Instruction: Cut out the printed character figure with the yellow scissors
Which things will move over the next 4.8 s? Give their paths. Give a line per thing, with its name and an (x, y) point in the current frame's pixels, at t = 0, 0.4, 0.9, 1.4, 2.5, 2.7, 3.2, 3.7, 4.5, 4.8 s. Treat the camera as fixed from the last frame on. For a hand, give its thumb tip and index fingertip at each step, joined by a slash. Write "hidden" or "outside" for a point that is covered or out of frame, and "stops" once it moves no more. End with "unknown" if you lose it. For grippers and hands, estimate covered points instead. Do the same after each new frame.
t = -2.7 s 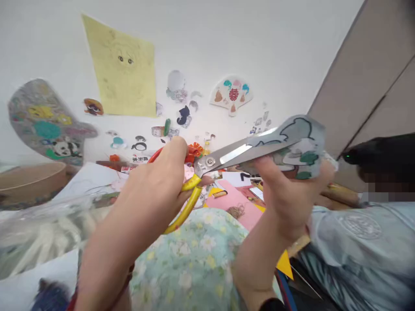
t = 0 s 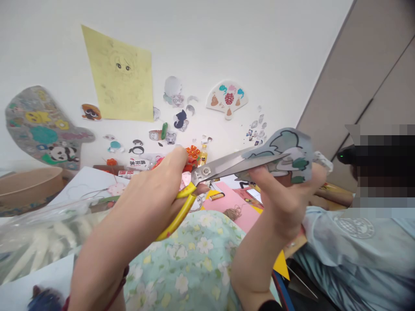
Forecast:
yellow and red handled scissors: (205, 173) (206, 176) (209, 171) (210, 170) (211, 166) (211, 165) (212, 164) stops
printed character paper cutout: (283, 158) (281, 160) (285, 156) (289, 154) (294, 153) (292, 153) (291, 154) (289, 155) (281, 155) (261, 150)
left hand: (196, 182)/(184, 179) (193, 184)/(185, 182) (205, 180)/(191, 181) (201, 182)/(194, 178) (192, 185)/(194, 178) (195, 182)/(193, 179) (194, 179)/(193, 181) (197, 181)/(195, 180) (199, 178)/(196, 179) (199, 175)/(196, 177)
right hand: (243, 165)/(265, 179) (243, 169)/(267, 175) (248, 161)/(265, 175) (248, 159)/(267, 172) (250, 153)/(283, 161) (251, 159)/(281, 165) (251, 156)/(273, 164) (248, 154)/(273, 163) (243, 150)/(255, 163) unknown

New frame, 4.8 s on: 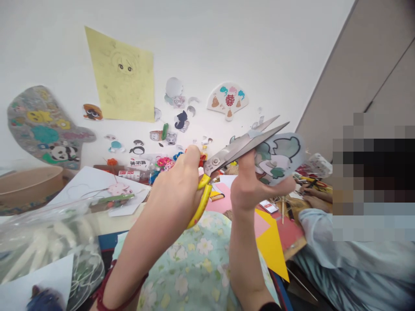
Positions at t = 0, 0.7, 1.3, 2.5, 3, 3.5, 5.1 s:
yellow and red handled scissors: (213, 162) (196, 156) (189, 155) (162, 147) (152, 136) (141, 130) (164, 134)
printed character paper cutout: (262, 152) (233, 145) (216, 146) (199, 148) (185, 158) (180, 152) (183, 146)
left hand: (200, 176)/(197, 177) (201, 161)/(186, 163) (190, 161)/(180, 162) (174, 149)/(166, 159) (176, 155)/(160, 151) (171, 144)/(149, 143) (171, 151)/(152, 152)

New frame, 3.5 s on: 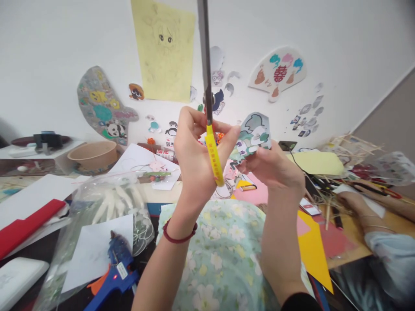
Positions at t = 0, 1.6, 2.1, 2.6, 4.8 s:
yellow and red handled scissors: (209, 108) (234, 114) (213, 107) (190, 98) (200, 111)
printed character paper cutout: (251, 138) (255, 130) (253, 117) (243, 126) (244, 130)
left hand: (239, 127)/(219, 125) (235, 135)/(220, 135) unknown
right hand: (249, 150)/(241, 156) (240, 140)/(241, 155) (238, 134)/(240, 135) (233, 141)/(236, 143) unknown

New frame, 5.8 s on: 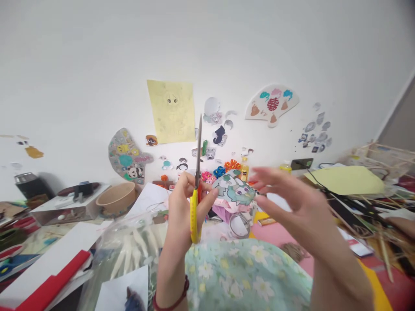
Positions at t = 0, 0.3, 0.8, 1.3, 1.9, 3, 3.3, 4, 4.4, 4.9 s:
yellow and red handled scissors: (198, 180) (200, 179) (198, 175) (233, 184) (239, 186) (238, 186) (239, 188) (244, 191) (248, 192) (250, 194)
printed character paper cutout: (233, 188) (228, 193) (239, 174) (277, 163) (276, 167) (276, 167) (280, 168) (288, 170) (292, 171) (291, 174)
left hand: (216, 189)/(202, 189) (212, 187)/(200, 188) (219, 178)/(205, 181) (241, 191)/(227, 184) (246, 193)/(232, 188) (245, 192)/(229, 188) (246, 194)/(230, 187) (257, 197)/(231, 189) (257, 199)/(236, 189) (253, 200)/(235, 194)

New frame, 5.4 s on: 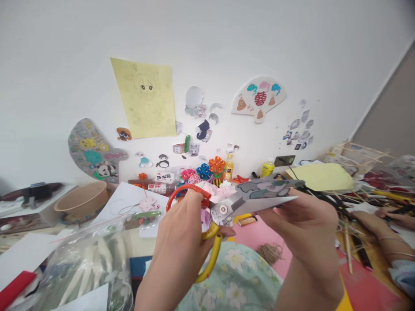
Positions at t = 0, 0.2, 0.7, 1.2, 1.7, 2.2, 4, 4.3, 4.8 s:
yellow and red handled scissors: (222, 209) (223, 209) (222, 210) (215, 203) (215, 201) (216, 202) (216, 213) (216, 214) (218, 217)
printed character paper cutout: (267, 188) (265, 188) (264, 188) (259, 177) (260, 179) (261, 183) hidden (272, 194) (273, 194)
left hand: (225, 220)/(205, 209) (223, 219)/(205, 207) (211, 216)/(205, 208) (216, 208)/(199, 204) (218, 212)/(201, 205) (218, 215)/(200, 209) (206, 224)/(195, 210) (208, 227)/(199, 219) (210, 227)/(195, 213)
right hand: (255, 203)/(256, 203) (256, 204)/(255, 204) (254, 204)/(253, 201) (241, 193)/(240, 198) (230, 188)/(232, 197) (229, 188)/(234, 192) unknown

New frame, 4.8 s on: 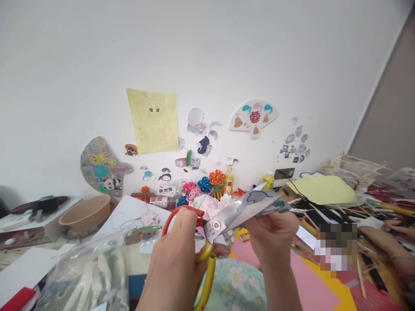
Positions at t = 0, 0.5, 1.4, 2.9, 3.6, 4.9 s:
yellow and red handled scissors: (216, 225) (216, 227) (217, 230) (215, 226) (214, 229) (219, 237)
printed character paper cutout: (261, 203) (262, 204) (268, 211) (259, 207) (258, 211) (270, 222)
left hand: (209, 236)/(195, 222) (207, 238)/(195, 222) (206, 247)/(198, 231) (214, 241)/(200, 226) (210, 246)/(200, 232) (202, 253)/(203, 234)
right hand: (236, 211)/(239, 210) (239, 212)/(239, 208) (251, 212)/(248, 212) (244, 210)/(244, 221) (243, 216)/(240, 221) (255, 225)/(261, 243)

